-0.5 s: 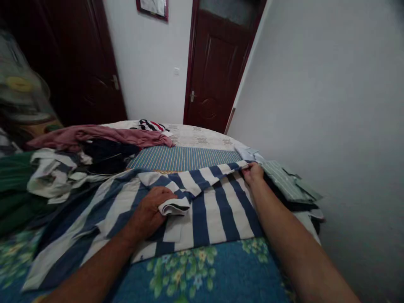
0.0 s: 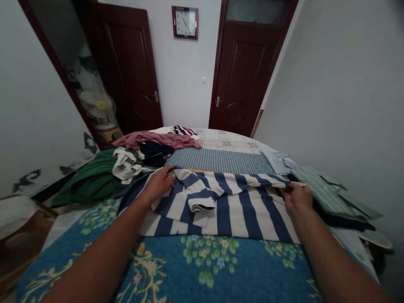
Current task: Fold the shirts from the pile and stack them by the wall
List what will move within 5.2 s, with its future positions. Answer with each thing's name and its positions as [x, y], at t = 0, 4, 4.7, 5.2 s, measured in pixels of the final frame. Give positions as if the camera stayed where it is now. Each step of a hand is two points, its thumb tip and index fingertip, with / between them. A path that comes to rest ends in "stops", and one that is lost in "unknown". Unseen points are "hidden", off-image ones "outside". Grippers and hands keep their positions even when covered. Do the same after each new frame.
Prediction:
navy and white striped shirt: [211, 204] [200, 200] [203, 200] [198, 200]
left hand: [173, 178]/[176, 167] [163, 190]/[163, 190] [194, 192]/[191, 180] unknown
right hand: [288, 184]/[299, 179] [306, 201]/[303, 197] [247, 191]/[248, 184] [266, 181]/[275, 178]

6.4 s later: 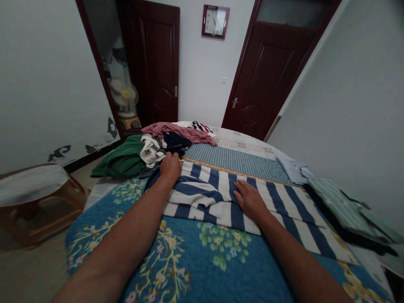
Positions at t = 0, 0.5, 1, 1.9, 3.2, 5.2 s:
left hand: [181, 163]/[177, 159] [180, 162]/[183, 160] [178, 160]/[177, 155] [189, 196]/[191, 189] [174, 179]/[185, 170] [182, 174]/[181, 178]
right hand: [235, 191]/[234, 183] [235, 192]/[233, 183] [235, 192]/[234, 183] [227, 199]/[223, 188] [200, 215]/[196, 204] [217, 172]/[216, 174]

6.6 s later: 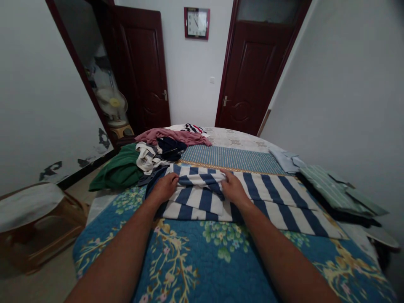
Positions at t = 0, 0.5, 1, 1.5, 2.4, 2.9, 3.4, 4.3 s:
left hand: [178, 179]/[180, 182] [176, 177]/[178, 178] [182, 178]/[184, 175] [195, 182]/[199, 178] [200, 177]/[201, 177] [197, 175]/[202, 166] [198, 180]/[201, 167] [197, 181]/[200, 166]
right hand: [223, 182]/[219, 169] [220, 181]/[218, 179] [220, 187]/[214, 171] [224, 188]/[214, 173] [221, 184]/[216, 173] [223, 180]/[219, 171] [234, 190]/[234, 189] [236, 204]/[236, 204]

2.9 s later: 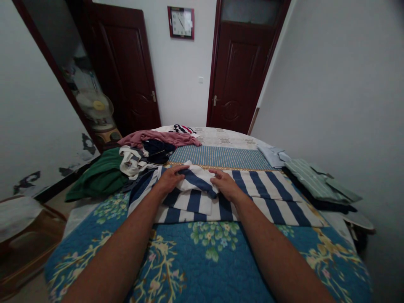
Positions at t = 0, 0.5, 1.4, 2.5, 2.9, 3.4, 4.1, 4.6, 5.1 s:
left hand: [184, 176]/[189, 168] [186, 181]/[189, 168] [186, 182]/[188, 168] [172, 177]/[177, 169] [168, 172]/[169, 172] [174, 168]/[176, 165] [197, 188]/[197, 177] [196, 190]/[199, 179] [194, 176]/[195, 175]
right hand: [210, 180]/[207, 171] [222, 189]/[223, 189] [224, 203]/[225, 203] [223, 203]/[223, 206] [222, 203]/[222, 206] [220, 195]/[224, 204] [228, 189]/[228, 181] [263, 186]/[267, 180] [244, 180]/[241, 177]

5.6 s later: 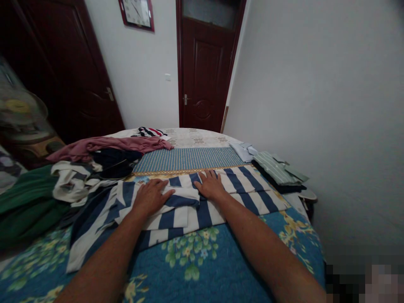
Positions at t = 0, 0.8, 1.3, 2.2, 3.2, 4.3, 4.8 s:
left hand: [173, 190]/[169, 183] [171, 190]/[167, 183] [172, 190]/[168, 182] [210, 181]/[214, 176] [208, 186]/[200, 175] [153, 184]/[144, 180] [148, 182]/[143, 179]
right hand: [194, 182]/[199, 173] [230, 171]/[233, 166] [240, 172]/[241, 172] [238, 169]/[238, 168] [238, 171]/[241, 168] [238, 169]/[244, 166] [214, 179]/[218, 170]

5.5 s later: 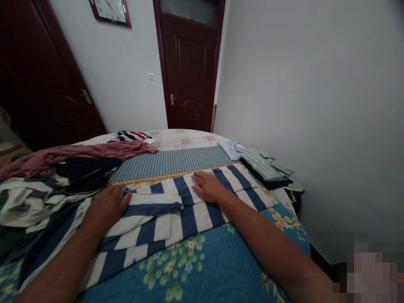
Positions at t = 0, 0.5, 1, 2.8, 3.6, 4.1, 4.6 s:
left hand: [129, 194]/[126, 186] [131, 194]/[128, 187] [131, 194]/[128, 187] [125, 225]/[111, 213] [102, 224]/[105, 214] [108, 221]/[108, 214] [109, 221]/[112, 214]
right hand: [195, 186]/[194, 176] [182, 194]/[178, 184] [155, 197]/[152, 188] [237, 187]/[244, 178] [253, 182]/[257, 184] [252, 182]/[254, 186] unknown

